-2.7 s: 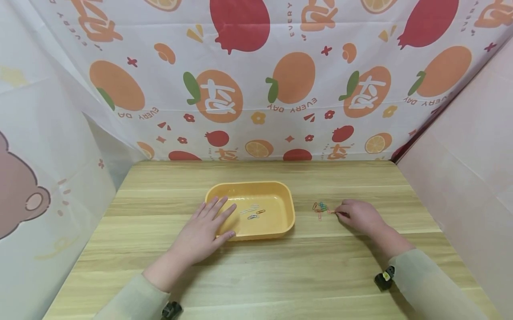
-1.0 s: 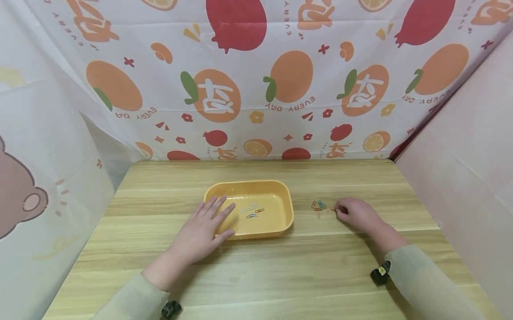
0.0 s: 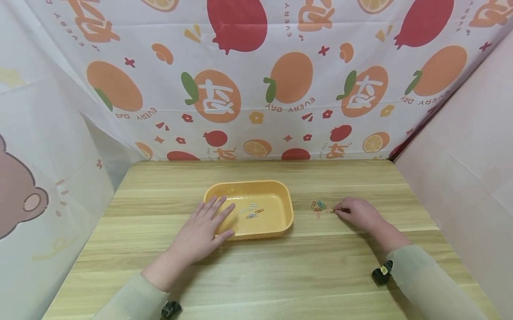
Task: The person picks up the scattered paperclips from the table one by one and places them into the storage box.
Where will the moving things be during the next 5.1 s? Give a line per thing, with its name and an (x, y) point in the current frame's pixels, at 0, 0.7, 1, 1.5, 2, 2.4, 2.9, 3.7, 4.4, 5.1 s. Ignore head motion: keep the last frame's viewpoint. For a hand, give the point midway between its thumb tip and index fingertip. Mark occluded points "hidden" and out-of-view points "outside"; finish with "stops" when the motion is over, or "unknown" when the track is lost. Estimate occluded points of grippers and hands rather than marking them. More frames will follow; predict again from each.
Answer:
red paperclip: (333, 212) (332, 209) (331, 206) (322, 199) (303, 195) (283, 193) (264, 197) (258, 207) stops
right hand: (321, 213) (321, 210) (320, 207) (310, 201) (290, 197) (269, 194) (251, 199) (244, 209) (248, 206) (250, 191)

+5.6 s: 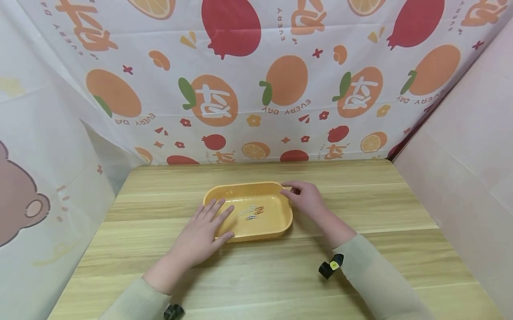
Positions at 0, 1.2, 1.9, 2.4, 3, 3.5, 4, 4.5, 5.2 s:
pink paperclip: hidden hidden (325, 210) (326, 208) (326, 208) (329, 206) (332, 203) (332, 198) (318, 191)
right hand: (268, 189) (313, 200) (312, 210) (313, 209) (314, 209) (318, 206) (321, 202) (320, 198) (305, 191)

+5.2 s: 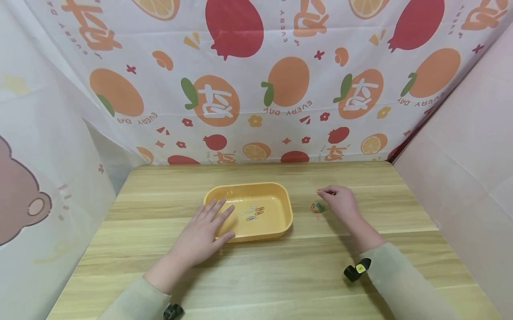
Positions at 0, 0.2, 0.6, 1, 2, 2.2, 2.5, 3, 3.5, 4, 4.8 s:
pink paperclip: (318, 192) (312, 191) (296, 190) (275, 193) (255, 203) stops
right hand: (305, 192) (298, 191) (282, 190) (260, 193) (241, 204) (243, 205) (243, 205) (240, 200) (246, 193) (270, 192) (305, 203)

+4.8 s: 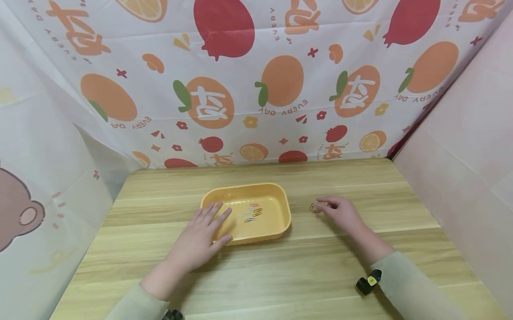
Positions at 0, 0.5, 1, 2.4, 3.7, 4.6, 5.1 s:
green paperclip: (320, 209) (320, 209) (321, 209) (321, 208) (321, 204) (310, 197) (291, 192)
right hand: (303, 203) (309, 204) (308, 210) (308, 211) (308, 205) (297, 199) (277, 193)

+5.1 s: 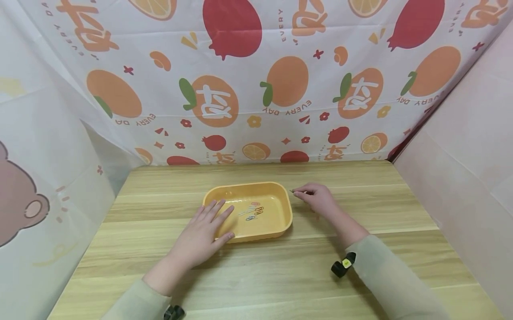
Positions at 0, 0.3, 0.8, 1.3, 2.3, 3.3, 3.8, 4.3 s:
green paperclip: (293, 191) (276, 190) (260, 192) (248, 199) (250, 209) stops
right hand: (280, 193) (262, 191) (246, 193) (234, 202) (236, 208) (240, 197) (265, 186) (293, 194)

